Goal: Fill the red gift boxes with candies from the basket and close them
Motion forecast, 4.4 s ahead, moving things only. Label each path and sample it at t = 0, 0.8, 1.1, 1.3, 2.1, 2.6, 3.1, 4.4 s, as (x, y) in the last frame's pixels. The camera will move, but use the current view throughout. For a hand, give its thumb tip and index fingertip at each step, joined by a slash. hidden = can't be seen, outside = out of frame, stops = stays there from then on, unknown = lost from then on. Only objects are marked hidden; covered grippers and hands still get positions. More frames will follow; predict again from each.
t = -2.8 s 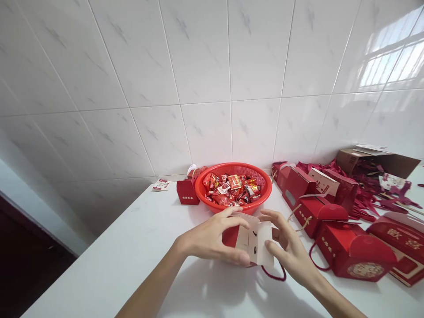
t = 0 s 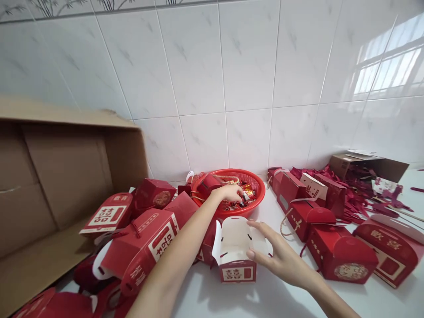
red and white candy packets: hidden hidden hidden (234, 187) (280, 207) (280, 213) (278, 216) (272, 219)
left hand: (245, 200)/(243, 197) (243, 201)/(242, 197) (242, 197)/(241, 194) (241, 192)/(240, 189) (277, 215)/(288, 190) (246, 206)/(244, 204) (244, 202)/(242, 199) (234, 175)/(237, 179)
right hand: (247, 251)/(245, 222) (247, 250)/(245, 222) (249, 251)/(245, 223) (249, 249)/(245, 222) (277, 208)/(270, 198) (280, 206)/(278, 205) (279, 207)/(275, 209) (271, 210)/(268, 212)

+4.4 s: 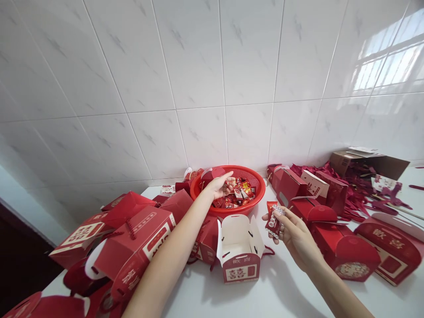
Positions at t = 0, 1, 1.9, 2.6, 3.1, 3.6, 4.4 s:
left hand: (233, 172)/(236, 177) (230, 195)/(229, 196) (238, 194)/(239, 194) (227, 196)/(225, 195) (228, 198)/(226, 198) (229, 184)/(228, 184) (232, 188)/(231, 189)
right hand: (273, 209)/(269, 211) (270, 212)/(268, 214) (268, 214)/(265, 215) stops

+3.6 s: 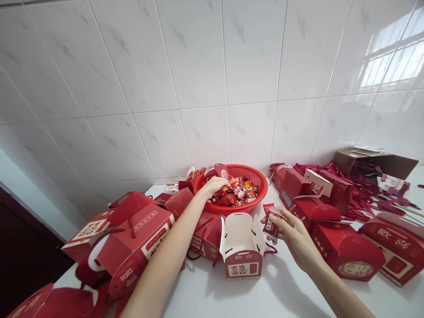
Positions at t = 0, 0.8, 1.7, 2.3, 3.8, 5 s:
red gift box with cord handle: (242, 248) (242, 248) (242, 248) (244, 253) (244, 255) (358, 226)
red and white candy packets: (272, 222) (272, 222) (273, 220) (236, 252) hidden hidden
small red wrapped candy: hidden (227, 191) (235, 232) hidden hidden hidden
left hand: (232, 183)/(230, 183) (234, 187)/(233, 188) (248, 210)/(258, 203) (226, 218)/(236, 211) (235, 245)/(242, 242) (249, 313)/(254, 290)
right hand: (270, 214)/(267, 215) (269, 214)/(266, 215) (270, 213)/(268, 210) (255, 230)/(251, 223) (266, 224)/(273, 238) outside/(422, 221)

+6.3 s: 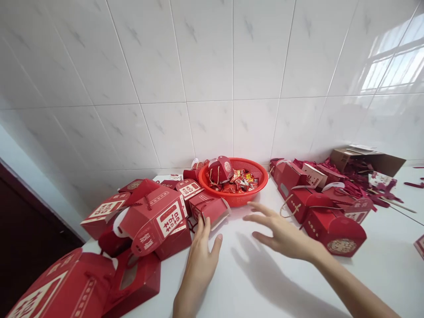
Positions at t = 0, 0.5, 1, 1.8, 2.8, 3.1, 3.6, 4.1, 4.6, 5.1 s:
red gift box with cord handle: (209, 211) (229, 229) (239, 238) stops
left hand: (216, 233)/(209, 216) (210, 231)/(208, 223) (226, 229)/(226, 233) (226, 233)/(229, 221) (221, 229)/(227, 221) (213, 217)/(222, 210) (229, 179)/(232, 181) (243, 187)/(241, 186) (245, 183)/(244, 183) (240, 165)/(242, 172)
right hand: (256, 231)/(244, 220) (247, 218)/(239, 212) (248, 216)/(245, 214) (229, 188)/(229, 186) (228, 170)/(228, 173) (238, 164)/(237, 164) (246, 163)/(245, 165) (247, 164)/(246, 167) (252, 165)/(251, 164) (249, 164)/(248, 164)

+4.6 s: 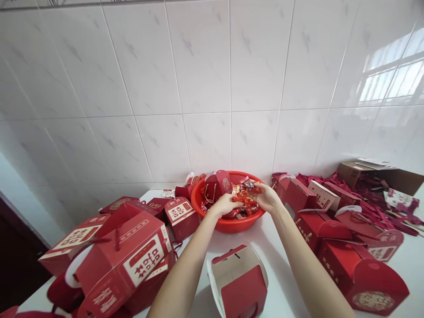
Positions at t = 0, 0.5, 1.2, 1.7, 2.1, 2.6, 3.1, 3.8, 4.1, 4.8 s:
handful of red wrapped candies: (251, 189) (248, 191) (241, 195) (238, 193) (242, 213) (251, 231) (235, 215) (230, 241) (230, 253) hidden
left hand: (245, 204)/(243, 204) (238, 184)/(241, 192) (232, 180)/(238, 189) (229, 179)/(234, 186) (238, 220)/(228, 225) (236, 255)/(241, 258) (223, 209)/(229, 202) (226, 199)/(228, 197) (228, 201)/(231, 200) (231, 285)/(233, 274)
right hand: (252, 184)/(252, 182) (249, 183)/(248, 183) (237, 185)/(237, 186) (234, 191)/(234, 185) (236, 226)/(229, 223) (246, 244)/(241, 249) (232, 223)/(233, 225) (235, 248)/(235, 255) (242, 248)/(238, 253) unknown

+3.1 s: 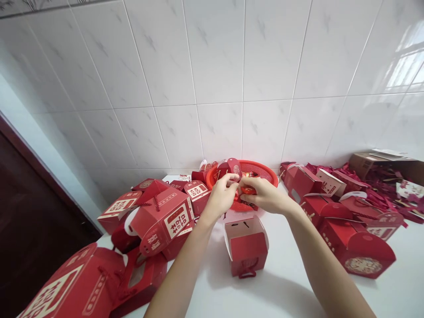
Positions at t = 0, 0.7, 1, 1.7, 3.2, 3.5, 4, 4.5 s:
red gift box with cord handle: (246, 245) (246, 245) (246, 245) (247, 239) (250, 242) (252, 240) (249, 235) (250, 235)
handful of red wrapped candies: (247, 190) (242, 211) (242, 219) hidden hidden hidden hidden hidden
left hand: (236, 186)/(242, 181) (239, 177)/(241, 175) (242, 178)/(244, 178) (244, 238)/(245, 233) (249, 235)/(247, 218) (250, 234)/(250, 220) (250, 229)/(245, 216) (250, 229)/(247, 214)
right hand: (244, 197)/(245, 198) (246, 217)/(247, 220) (252, 216)/(249, 219) unknown

